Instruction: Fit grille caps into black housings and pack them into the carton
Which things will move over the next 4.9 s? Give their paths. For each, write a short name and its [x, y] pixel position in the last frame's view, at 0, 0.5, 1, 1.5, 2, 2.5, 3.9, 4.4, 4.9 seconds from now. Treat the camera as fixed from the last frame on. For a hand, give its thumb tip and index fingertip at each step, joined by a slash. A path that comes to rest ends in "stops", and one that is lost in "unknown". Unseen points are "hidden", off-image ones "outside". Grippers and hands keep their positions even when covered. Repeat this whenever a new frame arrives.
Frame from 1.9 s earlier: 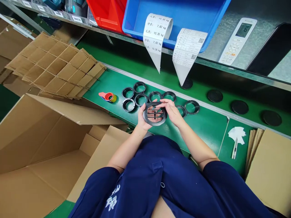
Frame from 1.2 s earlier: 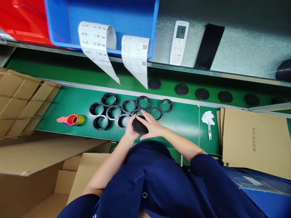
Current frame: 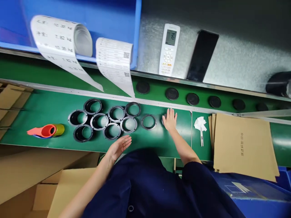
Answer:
round black grille cap: [143, 87] [133, 109] [118, 143] [120, 155] [119, 158] [121, 152] [149, 123] stops
round black grille cap: [172, 94] [172, 94] [172, 94] [172, 94] [172, 94] [172, 94] [163, 92] [126, 128] [115, 156]
left hand: [125, 139]/[128, 137] [119, 136]/[119, 134] [108, 135]/[119, 129] [103, 145]/[121, 140] [100, 147]/[121, 141] [111, 140]/[123, 140] [120, 142]/[123, 138] [113, 129]/[122, 125] [106, 147]/[117, 140]
right hand: [163, 116]/[168, 110] [139, 87]/[141, 89] [124, 141]/[125, 131] [121, 152]/[119, 149] [128, 156]/[118, 151] [122, 170]/[117, 154] [165, 96]/[168, 98] [132, 125]/[133, 127] [118, 150]/[118, 147]

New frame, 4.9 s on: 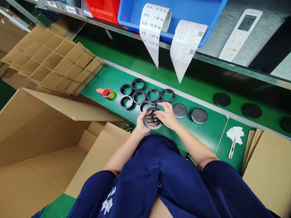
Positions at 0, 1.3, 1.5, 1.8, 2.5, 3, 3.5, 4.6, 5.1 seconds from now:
round black grille cap: [153, 118] [155, 118] [156, 116] [157, 114] [156, 110] [168, 96] [171, 97] stops
round black grille cap: [222, 99] [222, 99] [222, 99] [222, 99] [222, 99] [222, 99] [222, 99] [151, 105] [146, 122]
left hand: [147, 110]/[155, 109] [144, 106]/[158, 111] [146, 105]/[159, 110] [149, 103]/[160, 106] [151, 99]/[160, 103] [160, 120]/[161, 113] [156, 121]/[157, 116] [141, 102]/[150, 100] [137, 115]/[148, 112]
right hand: [156, 114]/[153, 114] [165, 111]/[156, 112] [167, 109]/[158, 111] [168, 112]/[159, 110] [155, 121]/[153, 99] [162, 102]/[169, 90] [164, 93]/[168, 87] [159, 110]/[158, 106] [155, 114]/[147, 116]

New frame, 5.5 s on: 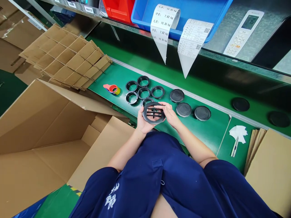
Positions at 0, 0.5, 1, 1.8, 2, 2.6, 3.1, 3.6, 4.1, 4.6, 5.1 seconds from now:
round black grille cap: [154, 113] [150, 123] [160, 108] stops
round black grille cap: [241, 104] [241, 104] [241, 104] [241, 104] [233, 96] [174, 93] [153, 105] [153, 110] [153, 109] [151, 114] [156, 91]
left hand: [144, 106]/[157, 105] [148, 115]/[152, 117] [144, 116]/[147, 117] [139, 118]/[141, 116] [137, 118]/[139, 115] [160, 102]/[159, 98] [144, 97]/[155, 99] [140, 101]/[154, 102] [138, 102]/[154, 103] [143, 104]/[155, 106] [137, 102]/[146, 105]
right hand: [165, 106]/[154, 107] [150, 129]/[149, 119] [155, 115]/[161, 101] [217, 85]/[219, 85] [227, 87]/[229, 85] [176, 95]/[178, 100] [163, 99]/[158, 99] [156, 106]/[152, 106] [163, 100]/[153, 104] [151, 123]/[149, 108] [152, 98]/[156, 84]

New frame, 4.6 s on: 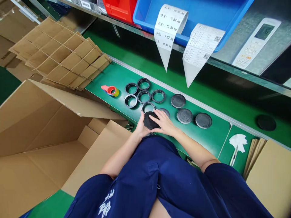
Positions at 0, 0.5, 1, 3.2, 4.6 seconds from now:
round black grille cap: [151, 121] [156, 95] [158, 97] hidden hidden
printed flat cardboard sheet: [271, 179] [271, 179] hidden outside [22, 190]
left hand: [143, 111]/[155, 113] [137, 108]/[147, 110] [133, 116]/[140, 119] [235, 168]/[221, 155] outside
right hand: [151, 131]/[149, 115] [152, 102]/[158, 88] [151, 96]/[154, 87] outside/[287, 213] [101, 179]/[103, 168]

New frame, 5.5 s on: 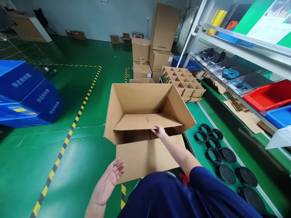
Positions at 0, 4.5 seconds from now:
cardboard divider grid: [182, 81] [145, 127]

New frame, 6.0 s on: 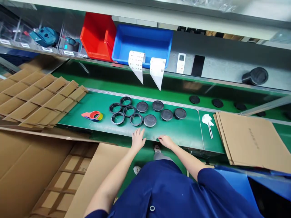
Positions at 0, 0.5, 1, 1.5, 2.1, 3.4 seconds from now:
round black grille cap: [150, 121] [154, 119] [126, 147] outside [49, 204] hidden
round black grille cap: [142, 107] [142, 107] [143, 109] [120, 141] [61, 184] hidden
black ring housing: [150, 122] [154, 121] [128, 142] outside [53, 203] hidden
black ring housing: [142, 109] [142, 109] [143, 111] [119, 147] [60, 187] hidden
left hand: [145, 138]/[144, 130] [156, 127]/[155, 114] [135, 150]/[123, 139] [41, 215]/outside [61, 200]/[42, 201] unknown
right hand: [160, 139]/[158, 140] [160, 110]/[158, 109] [145, 115]/[138, 106] [126, 147]/[109, 139] [64, 192]/[54, 183] [114, 150]/[114, 147]

